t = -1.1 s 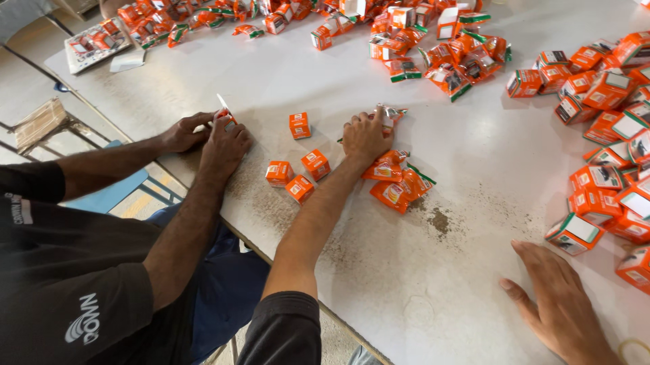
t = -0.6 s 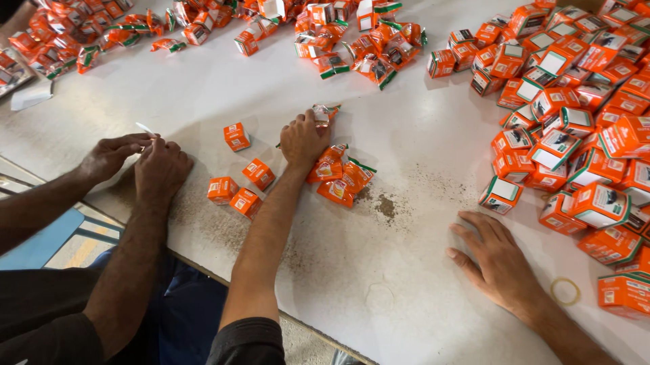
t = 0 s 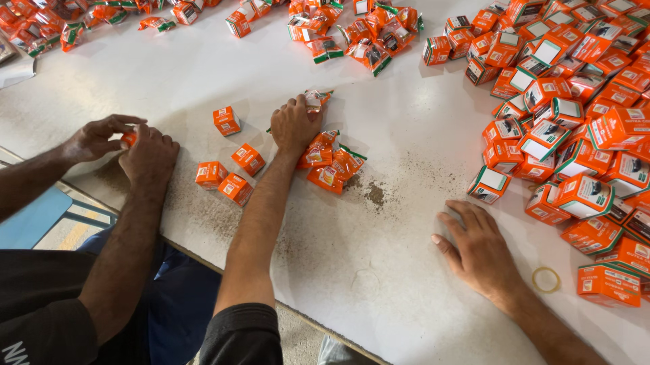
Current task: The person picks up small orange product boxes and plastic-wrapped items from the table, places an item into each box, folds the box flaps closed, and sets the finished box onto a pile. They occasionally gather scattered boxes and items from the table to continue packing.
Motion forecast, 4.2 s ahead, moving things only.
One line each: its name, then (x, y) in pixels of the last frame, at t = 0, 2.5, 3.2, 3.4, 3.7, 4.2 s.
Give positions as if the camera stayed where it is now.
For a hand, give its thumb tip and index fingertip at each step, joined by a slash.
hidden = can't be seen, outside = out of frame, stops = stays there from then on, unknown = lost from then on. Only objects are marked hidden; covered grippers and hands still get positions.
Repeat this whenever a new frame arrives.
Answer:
orange product box: hidden (372, 36) (411, 186) (450, 249) (444, 234) (433, 239)
orange plastic packet: (337, 170) (337, 170) (337, 170) (337, 170) (374, 213) (415, 246)
left hand: (323, 106)/(303, 105) (387, 48)/(378, 54) (432, 197)/(421, 157) (459, 250)/(450, 208) (380, 225)/(388, 201) (409, 254)/(421, 239)
right hand: (436, 240)/(442, 215) (454, 298)/(453, 282) (423, 272)/(464, 212) (427, 263)/(448, 222) (437, 258)/(450, 220) (423, 262)/(436, 230)

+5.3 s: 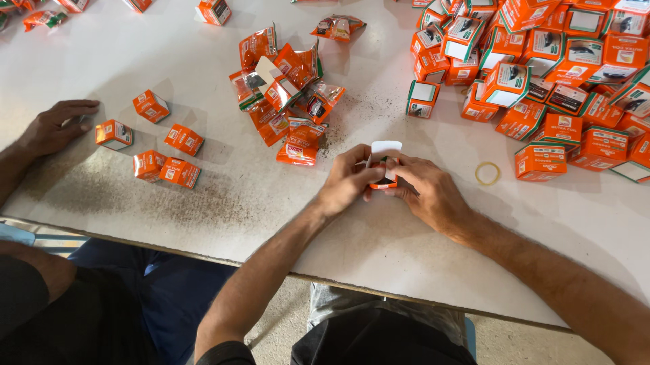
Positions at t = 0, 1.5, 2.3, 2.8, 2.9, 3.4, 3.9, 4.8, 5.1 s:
orange product box: (277, 87) (298, 70) (406, 161) (393, 154) (390, 154) (386, 154) (388, 157) (383, 169) (387, 171)
orange plastic packet: (302, 142) (302, 142) (384, 162) (394, 160) (392, 160) (381, 157) (384, 158) hidden hidden
left hand: (376, 168)/(385, 163) (309, 98)/(315, 83) (383, 181)/(397, 170) (401, 163)/(400, 149) (399, 156)/(395, 137) (388, 152)/(380, 145) (379, 142)/(389, 145) (385, 176)/(383, 166) (386, 176)/(388, 165)
right hand: (389, 193)/(389, 165) (389, 165)/(417, 110) (400, 178)/(399, 150) (395, 178)/(395, 140) (393, 179)/(393, 141) (394, 178)/(397, 144) (399, 176)/(395, 151) (392, 182)/(401, 154) (394, 181)/(399, 153)

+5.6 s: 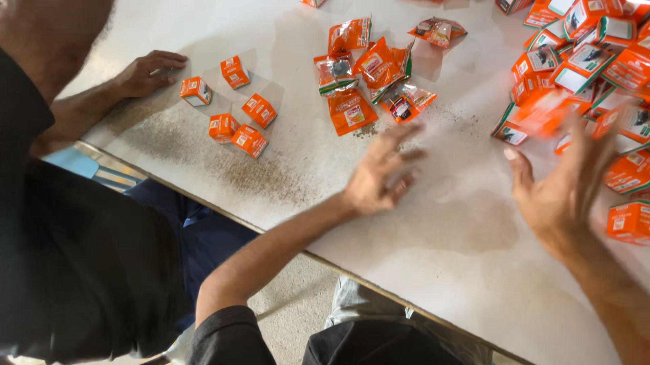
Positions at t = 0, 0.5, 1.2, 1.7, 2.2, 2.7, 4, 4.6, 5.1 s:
orange product box: (543, 113) (507, 124) stops
orange product box: (313, 2) outside (464, 147) (462, 163) (454, 176) (453, 164) (457, 174) stops
orange plastic packet: (406, 102) (406, 102) (416, 124) (423, 138) (455, 179) (457, 169) hidden hidden hidden
left hand: (415, 176)/(423, 153) (329, 19)/outside (421, 133)/(449, 102) (404, 141)/(423, 121) (439, 190)/(459, 158) (458, 172)/(461, 160) (447, 178)/(459, 156) (444, 188)/(447, 177) (424, 193)/(445, 181)
right hand: (513, 150)/(573, 115) (427, 209)/(440, 159) (449, 173)/(470, 148) (446, 185)/(457, 155) (441, 189)/(450, 161) (441, 192)/(455, 163) (455, 188)/(465, 165) (445, 194)/(452, 170) (442, 195)/(462, 143)

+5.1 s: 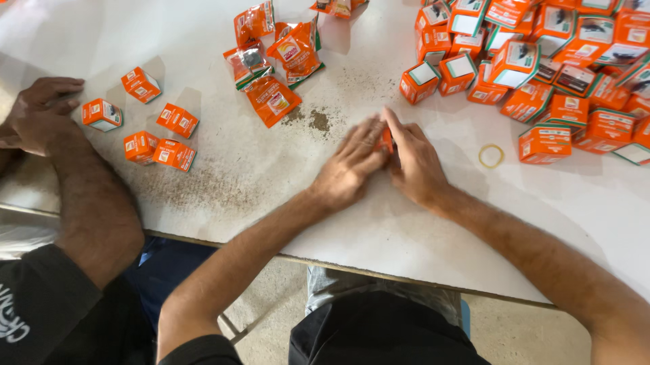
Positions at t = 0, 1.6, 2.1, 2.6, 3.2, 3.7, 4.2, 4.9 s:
orange product box: hidden hidden hidden hidden hidden (241, 38) (392, 151) (386, 160)
orange product box: hidden (133, 17) (133, 17) (264, 74) stops
orange product box: hidden (94, 10) (108, 19) (233, 29) (272, 38) stops
orange plastic packet: (272, 100) (272, 100) (272, 100) (272, 100) (272, 100) (272, 100) (272, 100) (370, 154)
left hand: (370, 164)/(384, 148) (119, 6)/outside (133, 25)/(84, 9) (279, 67)/(256, 43) unknown
right hand: (387, 162)/(392, 109) (463, 105)/(466, 100) unknown

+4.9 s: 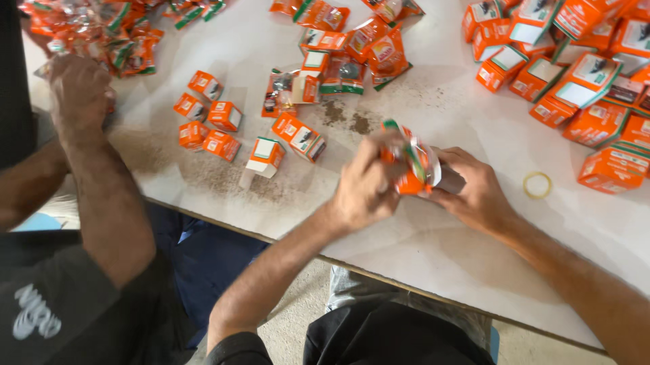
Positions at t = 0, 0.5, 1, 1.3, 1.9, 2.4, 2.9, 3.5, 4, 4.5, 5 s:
orange product box: (425, 170) (416, 176) (412, 170) (411, 168) (410, 179) (416, 178) (532, 67) hidden hidden hidden hidden
orange product box: (263, 159) (263, 159) (263, 159) (263, 159) (263, 159) (263, 159) (270, 150) (423, 162) (417, 178) (423, 178) (417, 174)
orange plastic packet: (408, 162) (414, 180) (410, 173) (407, 171) hidden hidden hidden hidden hidden hidden hidden
clear and orange plastic packet: (343, 74) (343, 74) (343, 74) (343, 74) (343, 74) (343, 74) (343, 74) (350, 71) (387, 164) (421, 182) (420, 177)
left hand: (400, 178)/(404, 163) (417, 194)/(425, 167) (414, 169)/(405, 156) (407, 168)/(406, 160) (409, 197)/(415, 168) (407, 200)/(406, 189) (289, 156)/(258, 134) (352, 105)/(363, 68) (386, 185)/(376, 174) (413, 201)/(416, 171) (418, 178)/(414, 166)
right hand: (425, 192)/(426, 156) (427, 200)/(428, 159) (416, 198)/(435, 154) (420, 201)/(422, 160) (422, 195)/(432, 166) (420, 197)/(417, 179) (456, 162)/(480, 117) (426, 187)/(441, 153) (419, 205)/(432, 167) (427, 201)/(427, 161) (418, 205)/(429, 160)

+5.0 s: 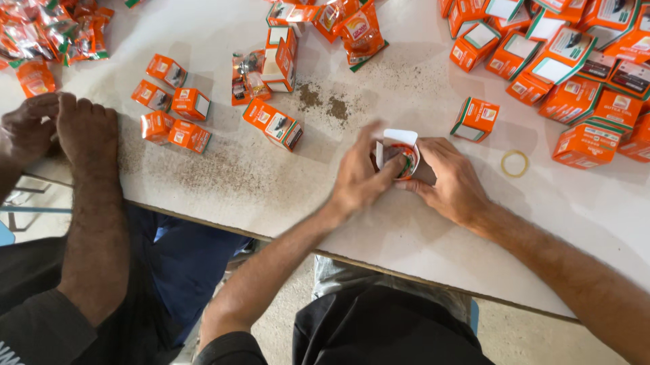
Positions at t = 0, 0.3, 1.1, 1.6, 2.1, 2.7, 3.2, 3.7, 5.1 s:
orange product box: (397, 158) (398, 158) (399, 164) (402, 161) (462, 135) hidden hidden hidden hidden
orange product box: (272, 124) (272, 124) (272, 124) (272, 124) (272, 124) (382, 170) (403, 159) (402, 165) (396, 158)
orange plastic packet: (248, 78) (248, 78) (248, 78) (248, 78) (248, 78) (248, 78) (298, 55) (356, 126) (394, 163)
left hand: (399, 161)/(394, 149) (397, 161)/(393, 151) (399, 184)/(403, 157) (392, 191)/(392, 170) (383, 175)/(385, 157) (381, 184)/(371, 154) (305, 78)/(294, 45) (349, 147)/(344, 126) (374, 168)/(387, 157)
right hand: (399, 188)/(409, 142) (402, 184)/(411, 147) (403, 181)/(424, 149) (407, 180)/(411, 139) (465, 159)/(471, 111) (410, 194)/(414, 135) (401, 185)/(413, 144) (394, 191)/(405, 156) (390, 189)/(388, 158)

